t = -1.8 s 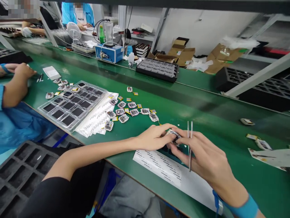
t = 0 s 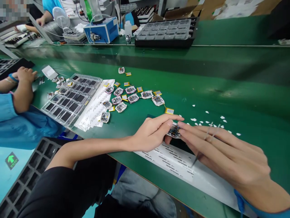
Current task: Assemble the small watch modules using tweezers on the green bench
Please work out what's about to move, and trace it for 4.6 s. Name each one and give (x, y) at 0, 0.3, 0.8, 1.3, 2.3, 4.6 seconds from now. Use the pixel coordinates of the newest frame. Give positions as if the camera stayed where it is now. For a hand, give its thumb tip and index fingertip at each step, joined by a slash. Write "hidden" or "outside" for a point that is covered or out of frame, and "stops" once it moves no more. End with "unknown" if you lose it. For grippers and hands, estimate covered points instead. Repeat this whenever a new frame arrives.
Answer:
metal tweezers: (216, 150) (217, 150) (218, 149) (207, 145) (198, 149) (277, 162)
white watch module with battery: (175, 131) (178, 132) (177, 131) (174, 129) (177, 135) (185, 159)
left hand: (175, 120)/(183, 120) (175, 121)/(183, 120) (176, 124)/(182, 125) (174, 121)/(179, 123) (177, 130)/(183, 127) (188, 156)/(191, 160)

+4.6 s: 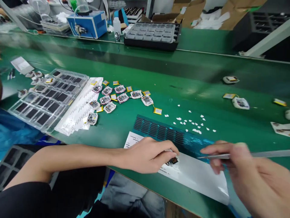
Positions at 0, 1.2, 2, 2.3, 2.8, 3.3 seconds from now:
metal tweezers: (245, 156) (224, 157) (221, 143) (220, 143) (220, 144) (226, 148)
white watch module with battery: (172, 159) (170, 158) (174, 149) (174, 148) (174, 149) (174, 144)
left hand: (174, 155)/(177, 158) (171, 152)/(176, 158) (178, 159)/(184, 140) (178, 159)/(184, 140) (178, 159)/(186, 142) (174, 144)/(183, 137)
right hand: (227, 141)/(214, 170) (210, 153)/(198, 168) (198, 137)/(186, 153) (198, 136)/(185, 152) (196, 137)/(185, 151) (229, 148)/(214, 144)

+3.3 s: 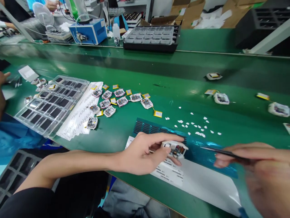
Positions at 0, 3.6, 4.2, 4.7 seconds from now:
metal tweezers: (231, 155) (188, 170) (185, 168) (198, 175)
white watch module with battery: (175, 150) (156, 131) (160, 134) (164, 133)
left hand: (174, 150)/(185, 142) (177, 134)/(155, 129) (178, 135)/(156, 135) (185, 143)/(163, 132)
right hand: (235, 155)/(218, 150) (192, 171)/(175, 156) (189, 170)/(174, 158) (193, 169)/(181, 154)

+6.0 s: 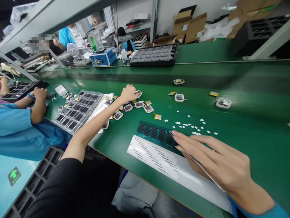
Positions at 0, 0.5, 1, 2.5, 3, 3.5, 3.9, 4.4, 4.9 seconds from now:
metal tweezers: (198, 163) (196, 163) (221, 166) (190, 156) (187, 153) (183, 156) (181, 158) (179, 147) (176, 154)
white watch module with battery: (180, 97) (177, 97) (178, 125) (160, 136) (161, 135) (163, 142) (162, 146) (161, 143) (160, 141)
right hand: (180, 141)/(176, 134) (180, 142)/(172, 136) (199, 146)/(185, 133) (178, 142)/(173, 139) (185, 146)/(170, 136) unknown

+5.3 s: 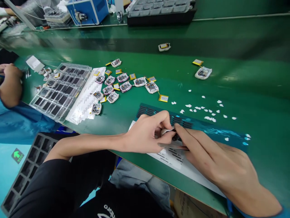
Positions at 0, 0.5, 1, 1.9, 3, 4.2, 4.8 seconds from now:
metal tweezers: (177, 147) (200, 130) (208, 122) (206, 139) (230, 124) (226, 125) (226, 129)
white watch module with battery: (171, 134) (176, 137) (179, 137) (179, 140) (178, 133) (183, 144) (182, 146)
left hand: (175, 137)/(166, 131) (178, 138)/(178, 135) (187, 139)/(179, 138) (181, 141)/(180, 139) (173, 141)/(190, 127) (180, 155)/(196, 134) (179, 152)/(192, 136)
right hand: (191, 141)/(176, 125) (182, 130)/(185, 138) (199, 123)/(191, 137) (194, 140)/(189, 154) (223, 113)/(209, 130) (207, 121)/(196, 136) (210, 122)/(196, 137)

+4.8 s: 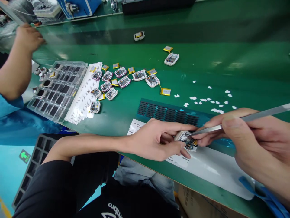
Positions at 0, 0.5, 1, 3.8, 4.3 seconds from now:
metal tweezers: (239, 121) (239, 125) (251, 115) hidden hidden
white watch module with battery: (187, 141) (185, 140) (185, 124) (171, 106) (173, 111)
left hand: (184, 148)/(198, 130) (184, 141)/(195, 132) (186, 123)/(187, 123) (188, 111)/(158, 112) (195, 117)/(161, 115)
right hand: (220, 115)/(203, 132) (221, 125)/(203, 140) (222, 116)/(205, 125) unknown

